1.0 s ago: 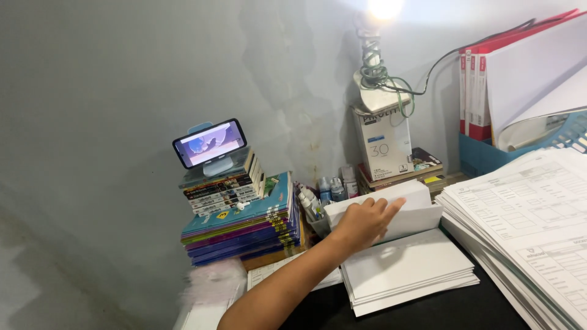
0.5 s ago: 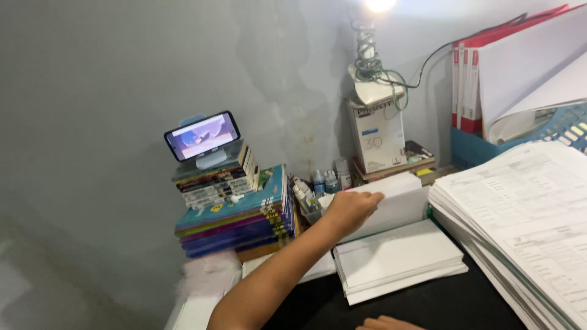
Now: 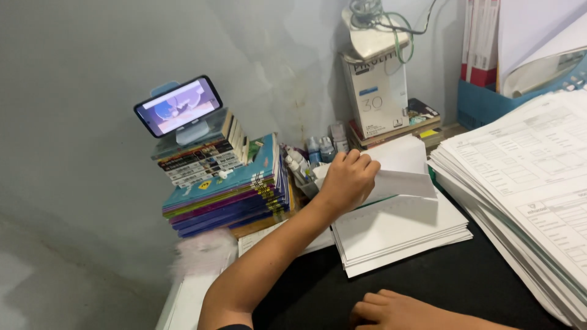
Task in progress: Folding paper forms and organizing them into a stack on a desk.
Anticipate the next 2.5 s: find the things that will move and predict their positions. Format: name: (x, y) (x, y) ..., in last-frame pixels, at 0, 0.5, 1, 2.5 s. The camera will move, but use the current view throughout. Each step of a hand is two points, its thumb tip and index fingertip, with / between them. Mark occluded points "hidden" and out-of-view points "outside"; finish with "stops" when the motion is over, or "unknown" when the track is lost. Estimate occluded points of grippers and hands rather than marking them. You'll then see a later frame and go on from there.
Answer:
left hand: (366, 172)/(368, 173) (379, 181)/(374, 169) (375, 179)/(375, 180) (358, 176)/(380, 165)
right hand: outside/(355, 322) outside/(354, 327) outside outside

